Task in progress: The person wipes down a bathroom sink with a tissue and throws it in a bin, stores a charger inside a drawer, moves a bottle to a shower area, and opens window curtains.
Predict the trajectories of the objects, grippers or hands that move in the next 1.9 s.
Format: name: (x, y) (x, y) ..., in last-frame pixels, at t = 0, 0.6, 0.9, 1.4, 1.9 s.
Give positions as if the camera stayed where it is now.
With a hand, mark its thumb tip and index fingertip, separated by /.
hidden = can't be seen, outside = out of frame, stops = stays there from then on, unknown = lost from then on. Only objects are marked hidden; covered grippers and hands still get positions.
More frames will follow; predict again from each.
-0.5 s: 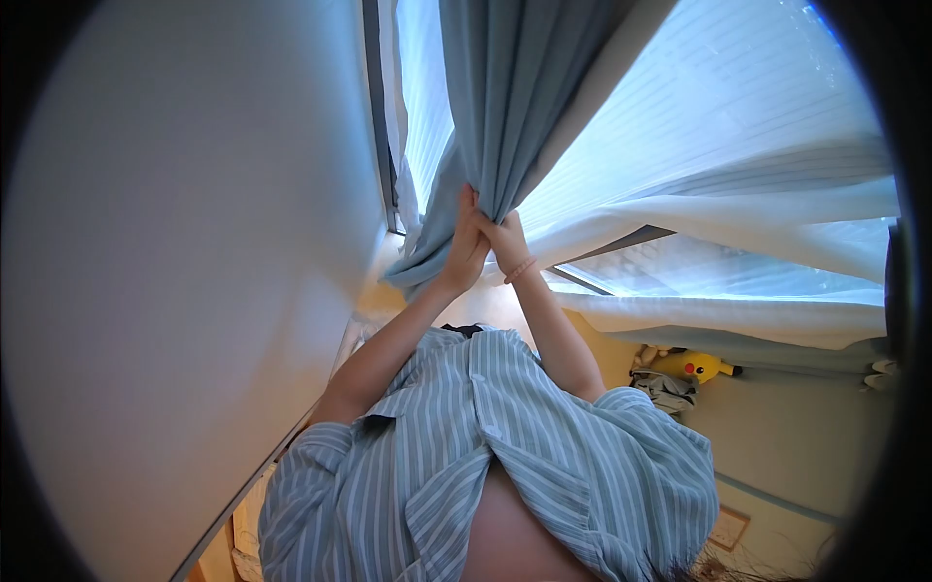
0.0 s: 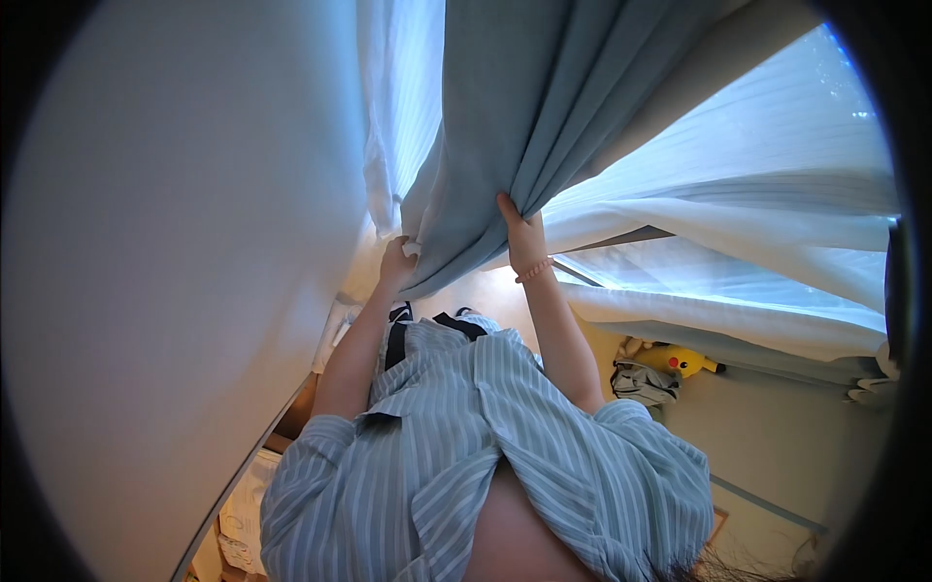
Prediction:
blue-gray curtain: (524, 131) (519, 157) (484, 171) (458, 167) (411, 226)
left hand: (412, 249)/(407, 234) (410, 294)/(409, 289) (419, 329)/(404, 319) (406, 282)/(394, 284) (390, 237)/(388, 228)
right hand: (502, 194)/(498, 193) (519, 201)/(512, 196) (500, 185)/(492, 193) (464, 218)/(468, 217) (413, 247)/(426, 227)

